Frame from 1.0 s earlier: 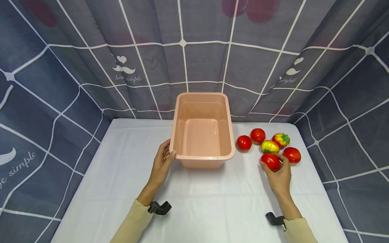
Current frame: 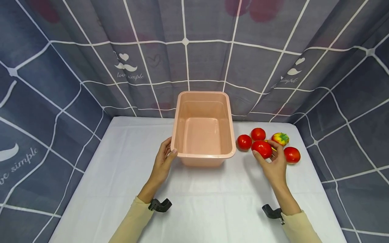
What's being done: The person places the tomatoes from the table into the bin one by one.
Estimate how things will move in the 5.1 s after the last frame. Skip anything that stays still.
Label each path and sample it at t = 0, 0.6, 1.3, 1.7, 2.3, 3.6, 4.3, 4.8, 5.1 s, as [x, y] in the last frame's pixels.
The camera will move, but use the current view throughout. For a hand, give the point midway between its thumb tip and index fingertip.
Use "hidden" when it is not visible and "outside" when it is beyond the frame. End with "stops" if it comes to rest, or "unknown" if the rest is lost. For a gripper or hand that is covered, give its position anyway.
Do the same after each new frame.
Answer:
red tomato with yellow top: [261, 149] [247, 133] [221, 125] [212, 124] [199, 145] stops
right hand: [262, 146] [248, 131] [221, 124] [211, 124] [207, 121] [242, 139] [242, 141] [243, 138] [244, 134]

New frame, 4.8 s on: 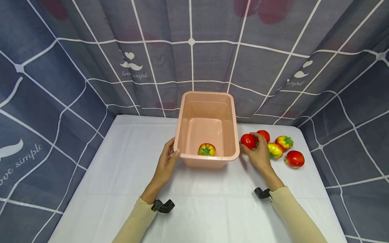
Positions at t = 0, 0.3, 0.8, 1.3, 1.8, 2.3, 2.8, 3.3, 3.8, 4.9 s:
small red tomato: [248, 141] [249, 137] [248, 130] [247, 123] [234, 121] [220, 120] [211, 119] [194, 119] stops
right hand: [247, 140] [248, 136] [248, 128] [247, 121] [236, 120] [221, 120] [214, 119] [216, 119] [228, 118] [273, 144]

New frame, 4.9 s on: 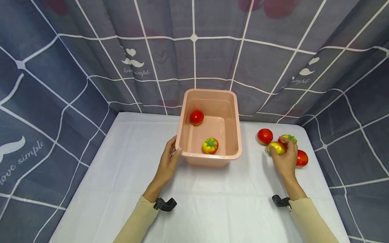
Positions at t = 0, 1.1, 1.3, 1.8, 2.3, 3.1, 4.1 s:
yellow and red tomato: [277, 148] [275, 151] [274, 149] [267, 141] [259, 132] [235, 119] [218, 121]
right hand: [277, 143] [274, 148] [274, 146] [266, 137] [258, 128] [232, 116] [215, 120]

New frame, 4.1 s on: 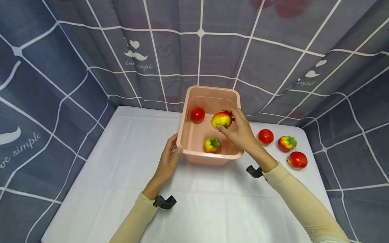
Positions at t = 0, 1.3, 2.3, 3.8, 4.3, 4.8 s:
large red tomato: [297, 160] [297, 160] [299, 159] [287, 147] [271, 135] [255, 123]
right hand: [219, 119] [258, 123] [300, 156] [287, 143] [271, 132] [254, 119]

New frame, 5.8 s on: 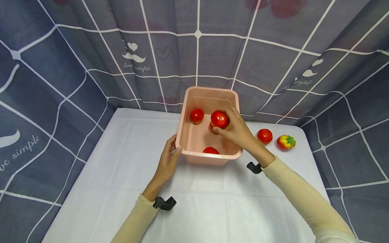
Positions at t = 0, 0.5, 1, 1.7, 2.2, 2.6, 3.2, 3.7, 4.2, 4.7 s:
large red tomato: [220, 119] [217, 120] [196, 145] stops
red-yellow tomato with green stem: [286, 142] [286, 142] [286, 142] [286, 142] [288, 142] [287, 143] [285, 142] [288, 138] [277, 127] [262, 122]
right hand: [214, 120] [213, 118] [224, 116] [274, 128] [287, 139] [287, 141] [286, 140] [287, 136] [275, 126] [260, 122]

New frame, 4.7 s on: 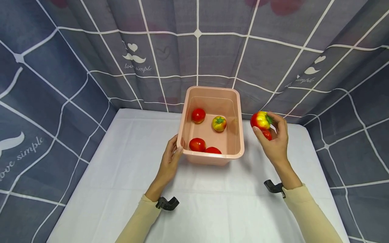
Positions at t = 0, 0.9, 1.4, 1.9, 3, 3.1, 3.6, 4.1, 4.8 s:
red-yellow tomato with green stem: [261, 122] [228, 117] [215, 120] [217, 138] stops
round red tomato: [267, 135] [267, 135] [267, 135] [267, 135] [267, 135] [267, 135] [267, 135] [268, 134] [268, 127]
right hand: [262, 121] [226, 118] [214, 119] [215, 114] [269, 129] [269, 131] [268, 134] [268, 134] [270, 126]

